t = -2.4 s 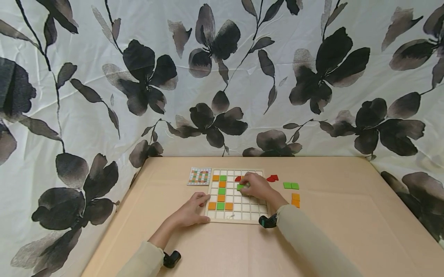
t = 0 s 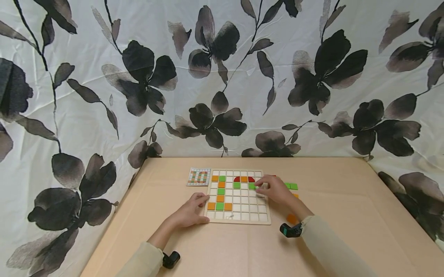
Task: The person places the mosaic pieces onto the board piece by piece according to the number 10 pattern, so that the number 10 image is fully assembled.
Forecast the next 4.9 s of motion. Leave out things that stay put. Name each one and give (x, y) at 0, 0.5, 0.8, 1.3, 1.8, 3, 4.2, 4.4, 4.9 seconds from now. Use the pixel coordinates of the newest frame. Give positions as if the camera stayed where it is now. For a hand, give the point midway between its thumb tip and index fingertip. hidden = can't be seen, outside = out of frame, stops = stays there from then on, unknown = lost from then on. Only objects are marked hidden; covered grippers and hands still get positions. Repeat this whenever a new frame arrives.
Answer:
orange square tile: (296, 195) (296, 195) (296, 195) (296, 195) (296, 195) (290, 196) (266, 192) (263, 193) (255, 193)
right hand: (254, 189) (263, 191) (268, 193) (280, 196) (293, 202) (289, 199) (264, 195) (260, 195) (252, 195)

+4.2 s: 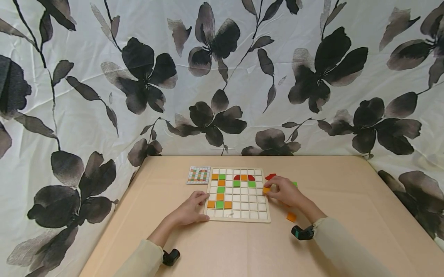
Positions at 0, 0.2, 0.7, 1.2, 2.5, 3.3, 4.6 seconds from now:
orange square tile: (266, 190) (263, 191) (255, 191) (252, 192) stops
right hand: (264, 192) (261, 193) (252, 193) (250, 192) (264, 194) (286, 213) (287, 218)

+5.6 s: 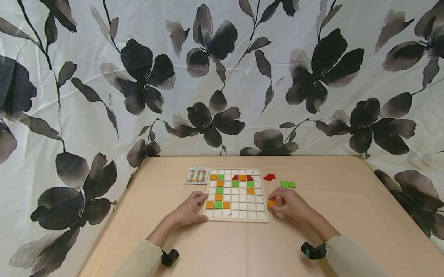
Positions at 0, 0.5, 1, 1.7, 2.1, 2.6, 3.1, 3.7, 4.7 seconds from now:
orange square tile: (272, 203) (263, 199) (256, 195) (250, 192) (247, 191) (241, 193) (238, 193) (235, 191) (234, 191)
right hand: (269, 206) (260, 202) (252, 198) (246, 194) (243, 194) (239, 195) (235, 195) stops

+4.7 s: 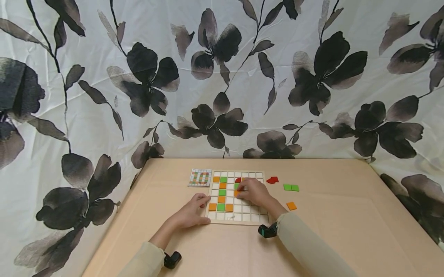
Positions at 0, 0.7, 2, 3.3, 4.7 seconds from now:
green square tile: (295, 188) (295, 188) hidden (295, 186) (277, 191)
right hand: (236, 195) (244, 193) (273, 191) (294, 188) (277, 194)

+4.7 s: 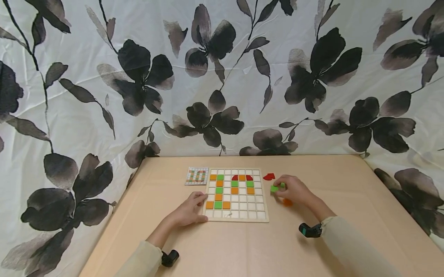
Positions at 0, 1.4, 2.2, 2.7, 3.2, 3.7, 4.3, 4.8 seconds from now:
green square tile: (274, 189) (253, 199) stops
right hand: (274, 192) (251, 200) (251, 197) (266, 190) (275, 188) (281, 185) stops

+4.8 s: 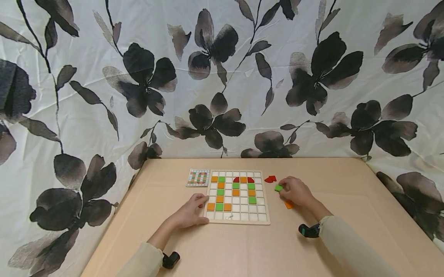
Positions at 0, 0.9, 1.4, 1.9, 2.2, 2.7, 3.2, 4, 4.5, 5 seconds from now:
green square tile: (278, 189) (267, 190) (257, 194) (247, 198) (243, 199) (238, 200) stops
right hand: (280, 190) (266, 193) (256, 197) (246, 200) (242, 201) (237, 201) (235, 200) (235, 200) (246, 194) (260, 190)

